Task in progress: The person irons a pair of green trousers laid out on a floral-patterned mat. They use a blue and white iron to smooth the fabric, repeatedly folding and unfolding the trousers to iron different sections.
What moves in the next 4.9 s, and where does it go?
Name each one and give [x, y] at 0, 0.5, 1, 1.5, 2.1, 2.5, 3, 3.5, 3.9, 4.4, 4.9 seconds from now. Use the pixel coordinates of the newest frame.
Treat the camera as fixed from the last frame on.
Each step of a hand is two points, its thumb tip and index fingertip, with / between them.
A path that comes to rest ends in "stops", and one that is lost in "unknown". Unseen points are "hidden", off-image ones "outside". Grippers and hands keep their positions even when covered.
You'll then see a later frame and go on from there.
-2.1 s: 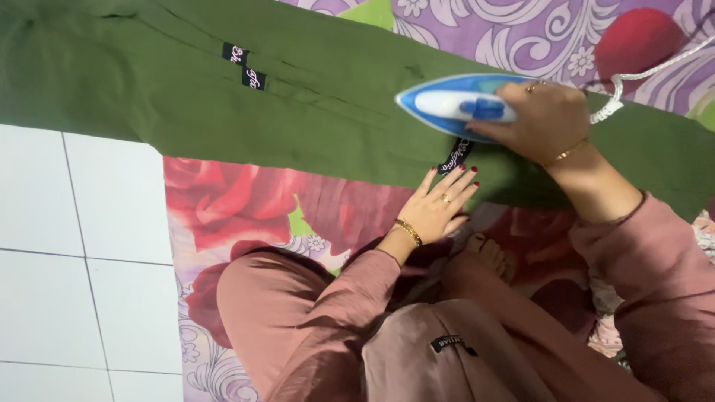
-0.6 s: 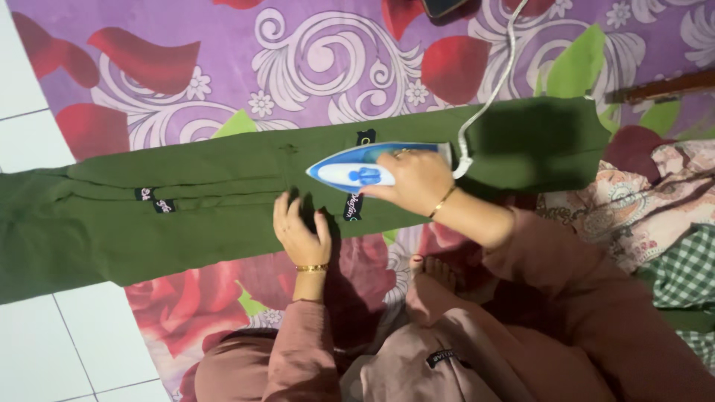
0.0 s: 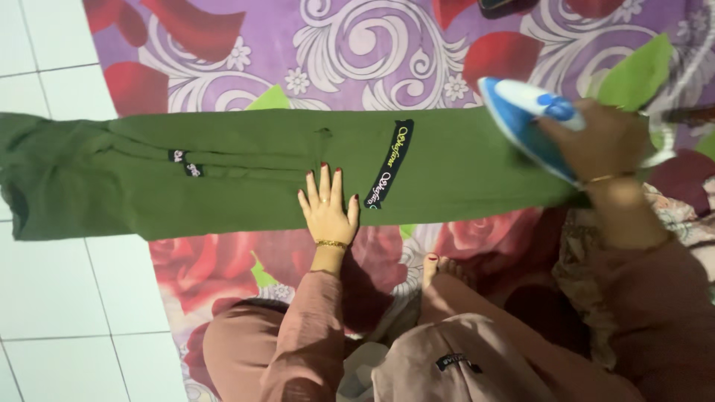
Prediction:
blue and white iron: [542, 125] [563, 71] [552, 69] stops
green trousers: [302, 171] [302, 171] [302, 171] [314, 164] [348, 176] [380, 173] [365, 191] [365, 191] [363, 201] [361, 202] [361, 196]
left hand: [355, 197]/[337, 170] [354, 199]/[338, 171] [363, 196]/[346, 168] [370, 196]/[341, 167] [438, 229]/[420, 182] [444, 231]/[443, 198] [205, 207]/[180, 192] [228, 194]/[229, 170] [161, 193]/[155, 167] [105, 183]/[101, 172] [36, 217]/[41, 218]
right hand: [544, 121]/[569, 120] [578, 75]/[602, 56] [542, 221]/[531, 211] [569, 166]/[566, 158] [620, 194]/[621, 184] [584, 195]/[594, 189] [555, 190]/[582, 169] [321, 218]/[301, 208] [323, 217]/[306, 204] [317, 220]/[301, 206] [317, 221]/[301, 208]

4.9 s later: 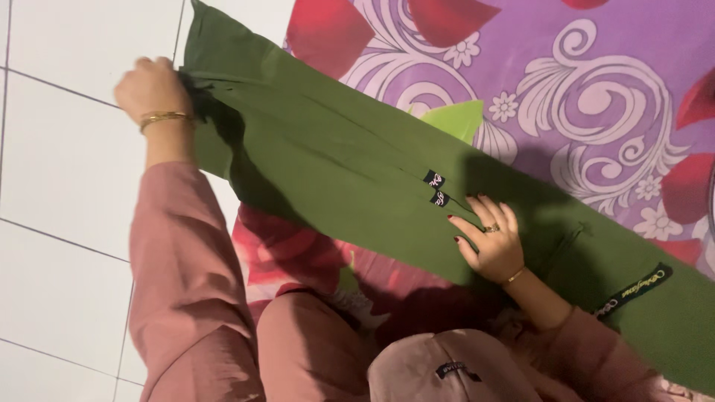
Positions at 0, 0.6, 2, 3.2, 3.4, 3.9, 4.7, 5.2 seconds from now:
green trousers: [514, 237] [514, 240] [535, 230] [535, 230] [544, 219] [545, 214] [512, 206] [521, 205]
left hand: [161, 72]/[163, 75] [153, 57]/[157, 37] [229, 115]/[181, 84] [544, 226]/[553, 208] [542, 224]/[550, 212] [551, 230]/[562, 213] [549, 239]/[549, 222] [560, 206]/[565, 195]
right hand: [459, 238]/[454, 218] [488, 227]/[494, 215] [497, 240]/[510, 218] [555, 285]/[577, 255] [569, 279]/[579, 256] [571, 278]/[596, 250] [712, 311]/[698, 290] [551, 280]/[570, 247]

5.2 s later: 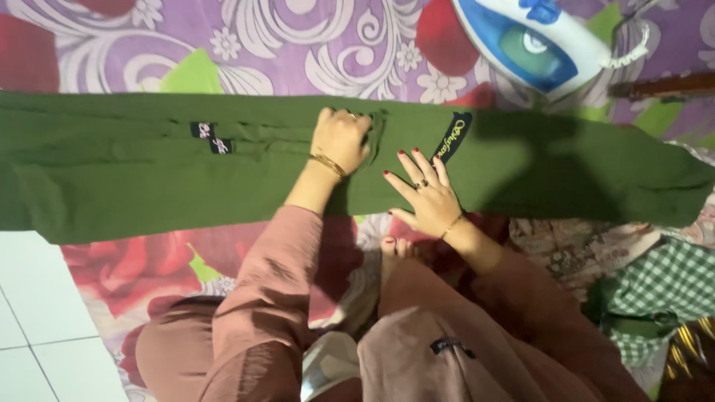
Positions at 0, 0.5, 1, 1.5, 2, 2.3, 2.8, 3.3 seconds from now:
left hand: [366, 142]/[364, 130] [291, 129]/[268, 133] [273, 110]/[257, 128] [257, 110]/[239, 122] [181, 105]/[161, 122] [175, 101]/[149, 82] [432, 220]/[419, 168] [418, 220]/[416, 170]
right hand: [398, 209]/[392, 172] [395, 208]/[391, 174] [389, 206]/[384, 173] [388, 208]/[384, 177] [391, 210]/[388, 178] [405, 212]/[405, 188] [530, 209]/[518, 201] [544, 174]/[520, 154]

